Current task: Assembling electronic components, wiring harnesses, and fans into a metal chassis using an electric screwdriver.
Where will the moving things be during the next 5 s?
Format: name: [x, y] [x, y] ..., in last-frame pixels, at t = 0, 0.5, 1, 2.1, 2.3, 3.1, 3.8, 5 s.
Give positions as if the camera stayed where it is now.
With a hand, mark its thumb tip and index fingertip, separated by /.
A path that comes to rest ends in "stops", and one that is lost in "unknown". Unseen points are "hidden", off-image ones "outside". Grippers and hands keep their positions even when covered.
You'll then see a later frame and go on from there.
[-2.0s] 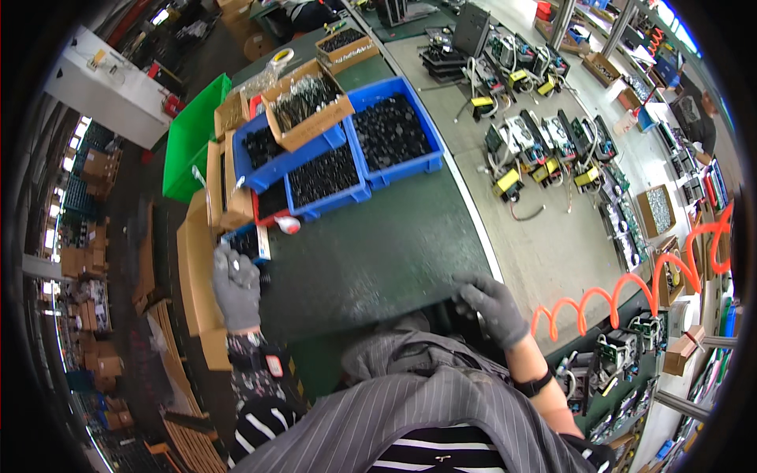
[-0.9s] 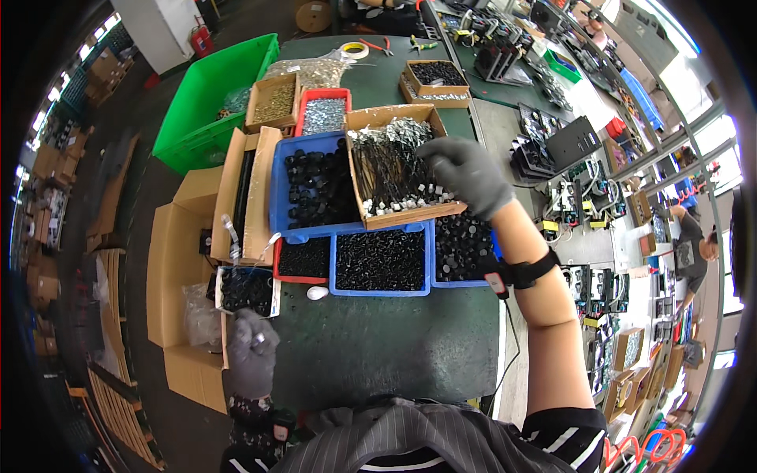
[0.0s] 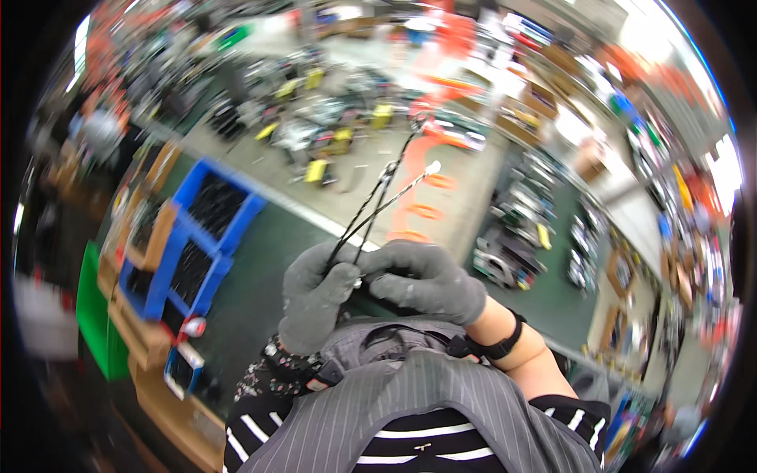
thin black sensor wire: [376, 207] [532, 295] [573, 321] [580, 295] [581, 296] [575, 288] [587, 281] [597, 272]
thin black sensor wire: [384, 206] [578, 318] [565, 272] [561, 242] [560, 242] hidden hidden [578, 238]
thin black sensor wire: [384, 177] [577, 302] [560, 263] [554, 236] [555, 236] [553, 238] [558, 225] [570, 231]
left hand: [349, 265]/[355, 260] [560, 318]/[558, 316] [547, 274]/[545, 280] [546, 251]/[546, 257] [547, 249]/[547, 257] [537, 243]/[539, 248] [543, 234]/[549, 237] [568, 244]/[567, 248]
right hand: [380, 291]/[364, 277] [555, 328]/[546, 319] [567, 318]/[564, 314] [560, 297]/[559, 295] [560, 296]/[559, 294] [557, 287]/[557, 289] [568, 289]/[568, 291] [583, 259]/[575, 257]

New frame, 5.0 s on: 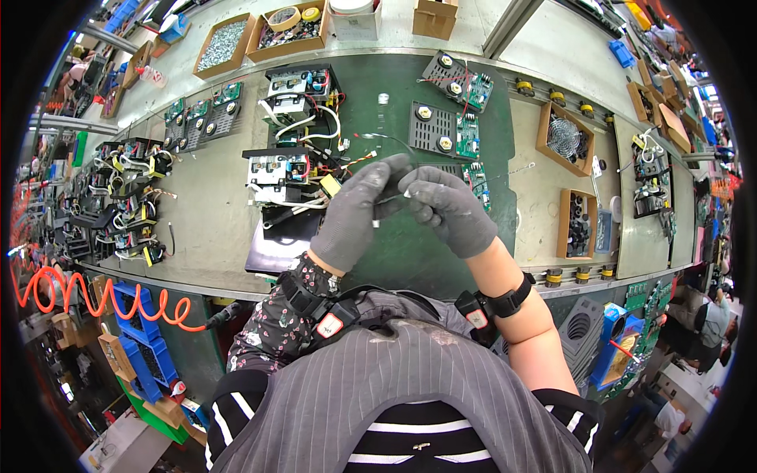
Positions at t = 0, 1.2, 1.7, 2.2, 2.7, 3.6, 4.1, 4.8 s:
thin black sensor wire: [399, 142] [419, 174] [471, 122] [475, 128] [471, 126] hidden hidden [495, 146]
thin black sensor wire: [381, 136] [396, 140] [374, 139] [367, 150] [367, 145] [360, 122] [394, 153] [502, 80]
left hand: [376, 168]/[397, 162] [407, 180]/[408, 179] [385, 174]/[389, 171] [380, 183]/[388, 181] [380, 182]/[389, 179] [361, 153]/[389, 150] [380, 170]/[386, 158] [399, 152]/[399, 144]
right hand: [416, 186]/[402, 185] [419, 180]/[414, 168] [459, 137]/[463, 141] [472, 136]/[478, 140] [472, 133]/[481, 133] [419, 181]/[400, 169] [411, 169]/[400, 155] [494, 87]/[497, 90]

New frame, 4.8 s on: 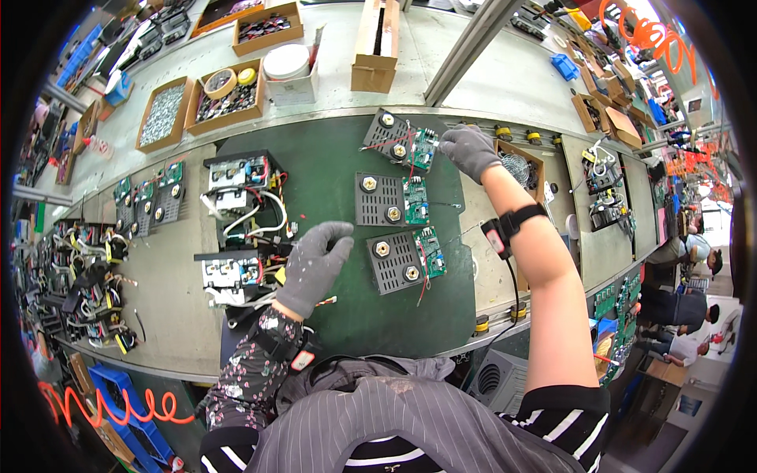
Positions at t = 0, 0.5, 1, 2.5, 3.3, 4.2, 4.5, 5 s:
thin black sensor wire: [461, 235] [461, 235] [461, 235] [461, 235] [445, 179] hidden hidden hidden
thin black sensor wire: [442, 205] [442, 205] [442, 205] [442, 205] [401, 154] hidden hidden hidden
thin black sensor wire: [444, 140] [432, 139] [431, 135] [453, 161] hidden hidden hidden hidden
vented panel with green circuit board: [406, 259] [406, 259] [406, 259] [406, 259] [427, 223] [424, 177] stops
vented panel with green circuit board: [390, 200] [390, 200] [390, 200] [390, 200] [379, 196] [374, 174] stops
vented panel with green circuit board: [401, 140] [401, 140] [401, 140] [400, 140] [335, 161] [322, 182] stops
left hand: [347, 242]/[346, 230] [352, 262]/[351, 251] [352, 261]/[351, 252] [374, 171]/[378, 152] [342, 195]/[336, 197] [361, 244]/[357, 228] [306, 310]/[303, 295] [252, 313]/[258, 296]
right hand: [436, 147]/[439, 147] [426, 153]/[426, 152] [427, 152]/[433, 148] [433, 255]/[429, 250] [419, 244]/[415, 249] [438, 219]/[428, 225] [426, 246]/[424, 245] [414, 296]/[412, 289]

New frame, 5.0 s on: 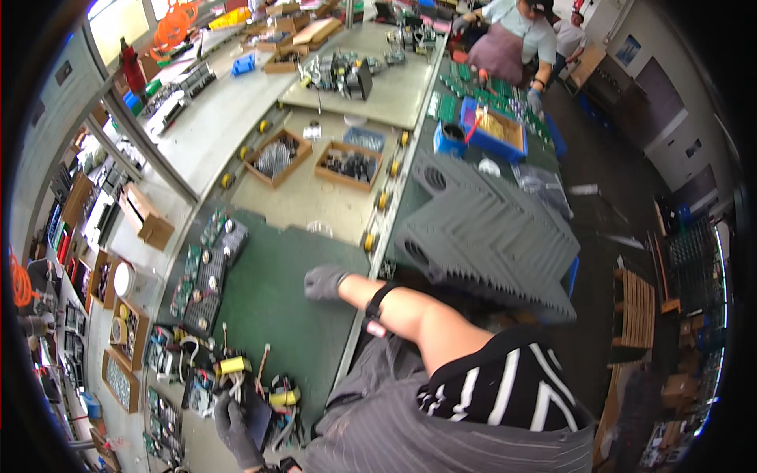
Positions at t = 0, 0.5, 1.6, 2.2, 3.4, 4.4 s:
gray metal chassis: hidden [447, 244] [434, 236] [423, 230] outside outside
gray metal chassis: hidden hidden [430, 238] [419, 238] outside outside
gray metal chassis: hidden hidden [427, 239] [416, 240] outside outside
gray metal chassis: hidden hidden [427, 232] [414, 232] outside outside
left hand: [234, 406]/[229, 395] [239, 421]/[233, 408] [314, 442]/[303, 437] [329, 457]/[319, 450] outside outside
right hand: [309, 289]/[309, 287] [431, 218]/[432, 213] [412, 211]/[396, 206] [406, 192]/[394, 188] outside outside

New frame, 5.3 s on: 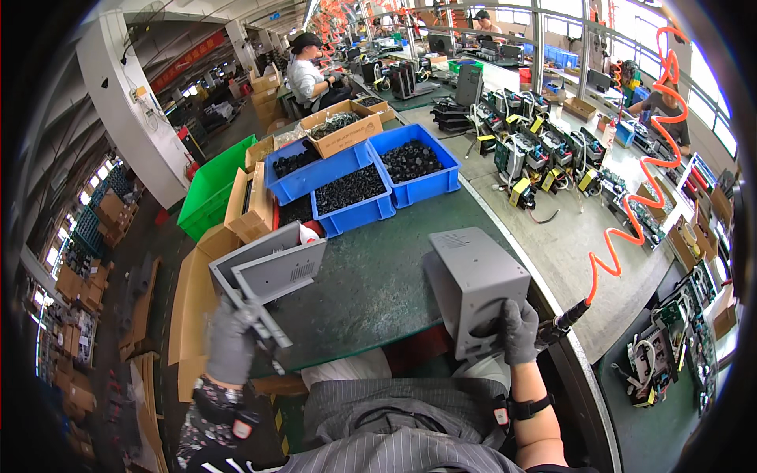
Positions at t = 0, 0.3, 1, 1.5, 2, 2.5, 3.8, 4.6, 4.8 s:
gray metal chassis: [270, 274] [337, 306] [321, 324] [308, 339] [334, 326] [324, 318] stops
gray metal chassis: [251, 258] [354, 310] [369, 312] [374, 301] stops
gray metal chassis: [455, 290] [434, 285] [395, 302] [424, 285] stops
gray metal chassis: [479, 279] [460, 272] [417, 291] [482, 270] [458, 264] [458, 264] [463, 264] [450, 258] [450, 258]
left hand: [251, 303]/[248, 291] [384, 350]/[375, 337] [380, 387]/[373, 380] [354, 385]/[351, 381] [375, 379]/[374, 369] [341, 389]/[335, 364] [352, 338]/[350, 308] [356, 337]/[359, 324] [356, 334]/[357, 322]
right hand: [507, 301]/[500, 306] [486, 298]/[477, 297] [451, 326]/[456, 308] [507, 297]/[526, 277] [362, 379]/[348, 342] [368, 369]/[355, 323] [438, 282]/[452, 246] [399, 184]/[418, 163] [400, 187]/[418, 167]

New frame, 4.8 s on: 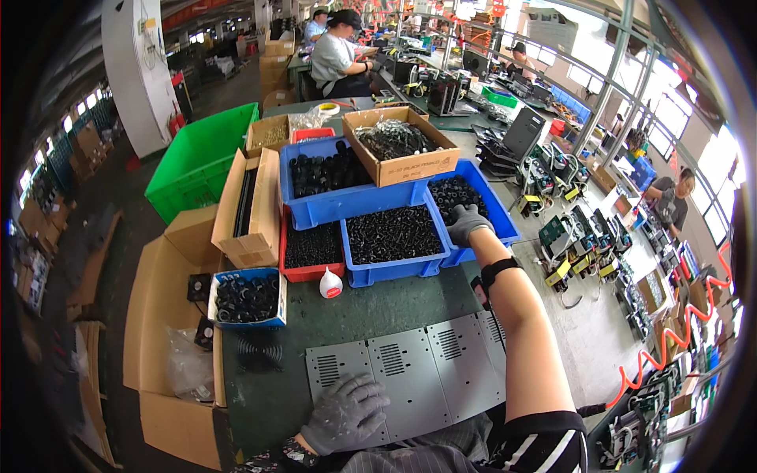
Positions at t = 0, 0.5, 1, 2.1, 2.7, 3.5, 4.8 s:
handful of black rubber feet: hidden hidden hidden [457, 218] [463, 213] [461, 205] [422, 355]
left hand: [383, 415]/[385, 400] [362, 398]/[361, 380] [358, 401]/[358, 382] [367, 392]/[368, 381] [367, 390]/[369, 382] [363, 387]/[364, 380] [401, 379]/[395, 320]
right hand: [437, 231]/[458, 210] [430, 229]/[441, 211] [427, 227]/[436, 216] [454, 228]/[451, 220] [459, 214]/[460, 207] [456, 206]/[457, 194] [425, 382]/[424, 332]

